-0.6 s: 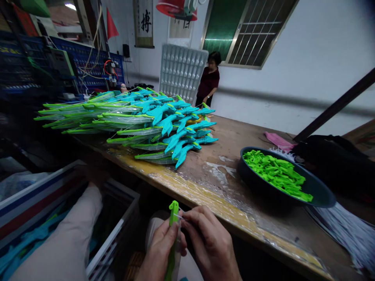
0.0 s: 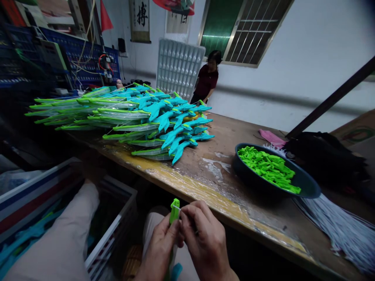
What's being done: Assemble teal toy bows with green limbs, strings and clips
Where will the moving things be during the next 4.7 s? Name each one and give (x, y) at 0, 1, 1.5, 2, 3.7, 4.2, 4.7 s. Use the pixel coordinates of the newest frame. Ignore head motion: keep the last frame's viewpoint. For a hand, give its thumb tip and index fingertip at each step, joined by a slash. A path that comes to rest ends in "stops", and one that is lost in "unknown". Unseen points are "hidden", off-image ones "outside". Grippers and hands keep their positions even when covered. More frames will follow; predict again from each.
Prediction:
teal toy bow with green limbs: (174, 258) outside outside outside hidden hidden outside
left hand: (181, 217)/(189, 219) outside unknown

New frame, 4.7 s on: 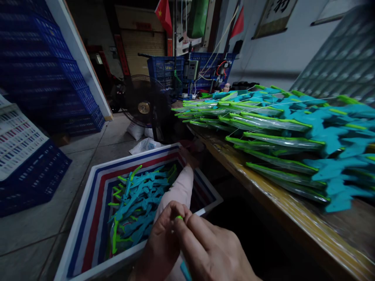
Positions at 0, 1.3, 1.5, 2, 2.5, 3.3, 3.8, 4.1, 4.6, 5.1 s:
teal toy bow with green limbs: (185, 268) (194, 268) (194, 270) (195, 277) (191, 279) outside outside outside outside outside
white bow string: hidden (216, 269) (214, 268) (208, 265) hidden hidden (205, 254) (204, 260) (206, 266) (205, 263)
right hand: (186, 235)/(173, 225) (195, 242)/(205, 239) (200, 246)/(208, 253) (205, 238)/(197, 246) (207, 247)/(207, 264) (210, 236)/(212, 250) (214, 245)/(210, 262) (211, 255)/(203, 258) (210, 255)/(206, 265) (211, 265)/(205, 268)

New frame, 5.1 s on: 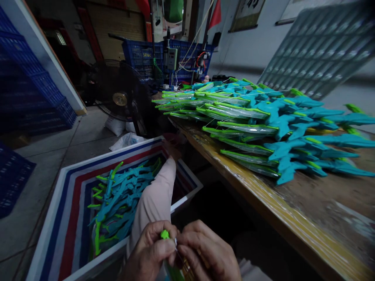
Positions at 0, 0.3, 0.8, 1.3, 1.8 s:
white bow string: (177, 247) (179, 253) (179, 242) (178, 233) (178, 233)
left hand: (173, 243)/(173, 247) (175, 243)/(173, 250) (171, 237)/(173, 244) (174, 233)/(173, 242) (172, 234)/(177, 231)
right hand: (183, 247)/(176, 252) (181, 241)/(185, 255) (178, 235)/(180, 251) (188, 233)/(187, 244) (177, 238)/(169, 227)

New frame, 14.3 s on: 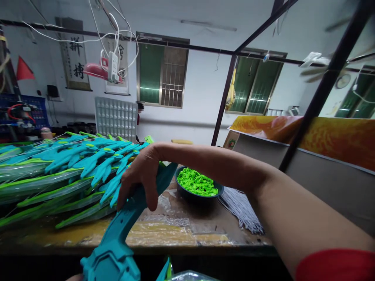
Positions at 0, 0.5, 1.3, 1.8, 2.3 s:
teal toy bow with green limbs: (111, 254) (108, 253) (105, 251) outside outside
small green clip: hidden hidden (157, 202) (93, 275) outside
right hand: (152, 211)/(127, 221) (198, 171)/(200, 168) (159, 197)/(159, 198) (100, 259)/(102, 263) (67, 277)/outside

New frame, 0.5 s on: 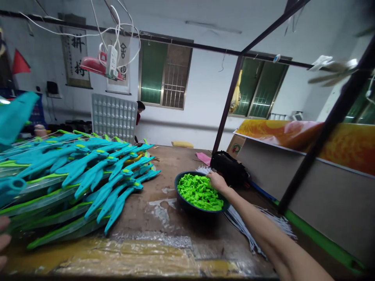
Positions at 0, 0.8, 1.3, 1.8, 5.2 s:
small green clip: hidden (151, 226) outside outside hidden
right hand: (201, 180)/(203, 176) (154, 219)/(155, 220) outside outside unknown

